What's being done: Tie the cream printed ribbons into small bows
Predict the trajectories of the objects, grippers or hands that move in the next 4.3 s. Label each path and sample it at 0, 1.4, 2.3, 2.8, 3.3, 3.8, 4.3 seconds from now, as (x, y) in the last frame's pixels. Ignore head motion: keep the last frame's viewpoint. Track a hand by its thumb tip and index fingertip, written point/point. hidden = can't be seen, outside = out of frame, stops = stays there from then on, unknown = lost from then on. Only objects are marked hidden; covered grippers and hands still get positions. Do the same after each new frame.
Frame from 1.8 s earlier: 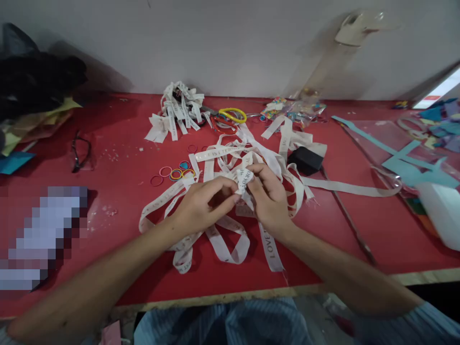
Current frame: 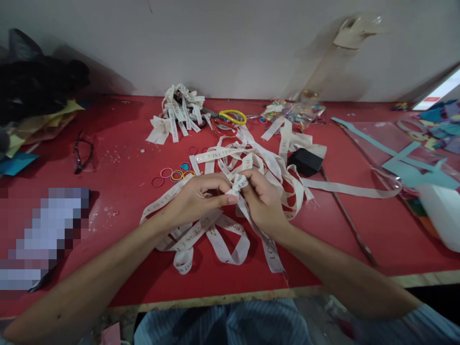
cream printed ribbon bow: (238, 186) (231, 175) (226, 174) (229, 176) (230, 179) stops
left hand: (239, 199)/(229, 203) (229, 180)/(222, 177) (223, 175)/(222, 173) (228, 175)/(225, 170) (231, 181)/(228, 174) (235, 183)/(229, 186) (235, 184)/(226, 191)
right hand: (239, 180)/(235, 185) (233, 180)/(231, 182) (234, 184)/(227, 180) (233, 179)/(234, 184) (228, 187)/(228, 180) (235, 177)/(234, 180) (236, 181)/(236, 183)

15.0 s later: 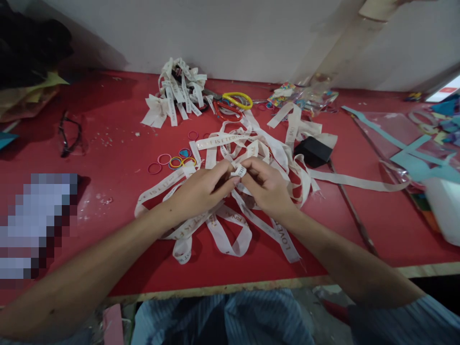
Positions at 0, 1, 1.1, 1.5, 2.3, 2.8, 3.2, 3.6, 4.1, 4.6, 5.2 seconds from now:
left hand: (236, 180)/(228, 183) (239, 179)/(232, 185) (240, 178)/(232, 185) (241, 183)/(230, 188) (246, 181)/(232, 184) (233, 161)/(227, 180) (236, 166)/(233, 174) (239, 170)/(233, 177) (234, 165)/(226, 175) (235, 167)/(229, 169) (239, 184)/(247, 179)

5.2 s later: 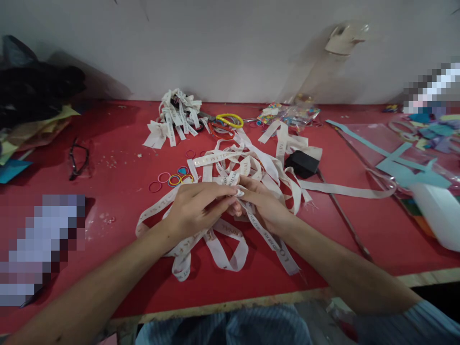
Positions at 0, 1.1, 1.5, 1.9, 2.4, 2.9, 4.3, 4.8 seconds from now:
cream printed ribbon bow: (236, 189) (240, 186) (240, 184) (241, 184) (233, 192) (229, 195) (243, 186) (243, 191)
left hand: (231, 200)/(238, 195) (231, 193)/(231, 193) (226, 193)/(230, 191) (228, 192)/(229, 193) (231, 196)/(229, 191) (232, 195)/(228, 192) (235, 198)/(233, 197) (232, 201)/(238, 200)
right hand: (231, 188)/(235, 192) (238, 185)/(242, 184) (240, 183)/(241, 183) (239, 188)/(240, 183) (236, 194)/(237, 193) (234, 200)/(232, 200) (242, 179)/(240, 186) (244, 180)/(243, 195)

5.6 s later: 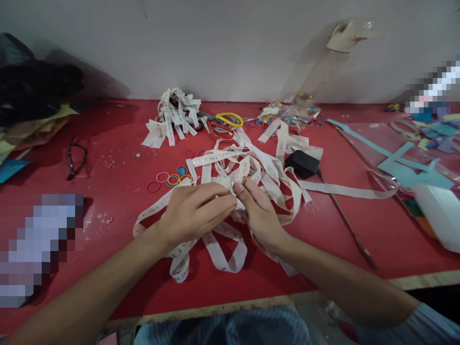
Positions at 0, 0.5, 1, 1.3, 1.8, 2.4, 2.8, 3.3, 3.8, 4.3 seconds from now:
left hand: (229, 205)/(232, 201) (230, 199)/(230, 201) (231, 200)/(235, 200) (238, 198)/(235, 201) (237, 197)/(236, 201) (235, 201)/(238, 203) (247, 202)/(239, 204) (241, 204)/(244, 204) (245, 199)/(240, 201) (240, 194)/(238, 198)
right hand: (235, 183)/(237, 198) (235, 183)/(238, 193) (236, 181)/(239, 198) (239, 180)/(238, 192) (241, 179)/(243, 196) (241, 177)/(240, 194) (246, 176)/(243, 193) stops

